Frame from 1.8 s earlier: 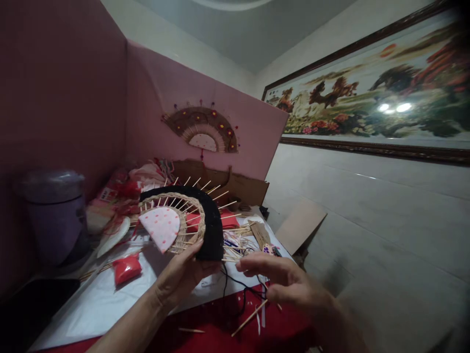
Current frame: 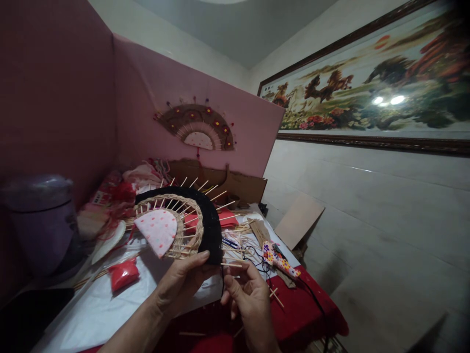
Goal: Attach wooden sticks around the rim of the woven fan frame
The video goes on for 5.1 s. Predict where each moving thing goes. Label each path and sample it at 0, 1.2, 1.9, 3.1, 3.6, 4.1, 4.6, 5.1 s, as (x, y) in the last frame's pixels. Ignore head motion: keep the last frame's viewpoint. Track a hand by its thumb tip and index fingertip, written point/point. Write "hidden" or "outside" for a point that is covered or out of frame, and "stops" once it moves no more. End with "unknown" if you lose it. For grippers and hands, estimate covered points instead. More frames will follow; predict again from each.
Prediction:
thin wooden stick: (231, 265) (232, 265) (234, 262) (235, 253) (234, 250) (235, 244) (234, 243) (231, 238)
black yarn strand: (222, 282) (231, 277) (230, 280) (231, 278) (230, 278) (244, 274) (250, 268) (251, 268)
right hand: (224, 275)/(227, 267) (240, 271)/(239, 276) (233, 250)/(230, 255) (233, 244)/(232, 252) (226, 242)/(224, 249) (245, 232)/(242, 236) (243, 223)/(244, 228) (234, 222)/(237, 227)

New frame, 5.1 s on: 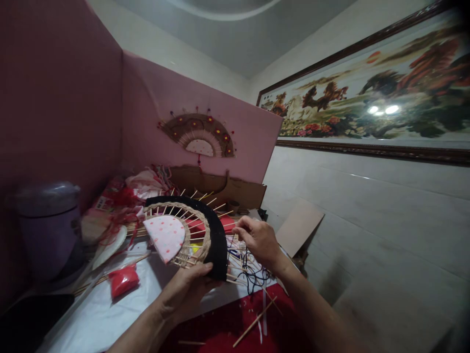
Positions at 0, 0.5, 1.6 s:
black yarn strand: (251, 275) (251, 269) (243, 269)
right hand: (234, 228)/(237, 233) (241, 227)/(244, 230) (226, 241)/(223, 241)

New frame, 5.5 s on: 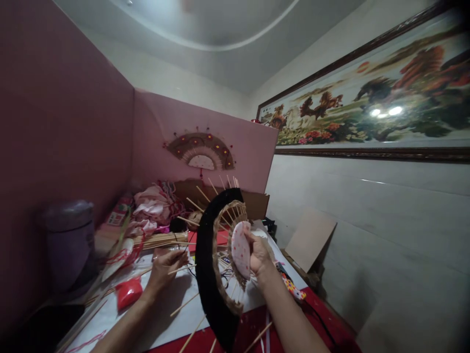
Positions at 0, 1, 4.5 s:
woven fan frame with black rim: (226, 255) (239, 247) (227, 263)
black yarn strand: (190, 263) (199, 279) (202, 278)
left hand: (189, 254)/(187, 253) (189, 269)/(191, 267) (153, 241)/(156, 251)
right hand: (245, 228)/(242, 230) (257, 236)/(256, 234) (245, 239)/(242, 239)

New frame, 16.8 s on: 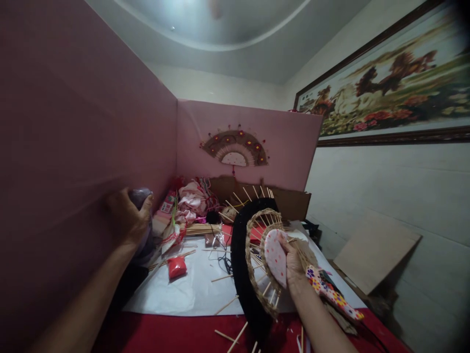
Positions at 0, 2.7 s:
purple mug: (142, 235) (144, 224)
left hand: (153, 197)/(135, 186) (229, 235)/(230, 237)

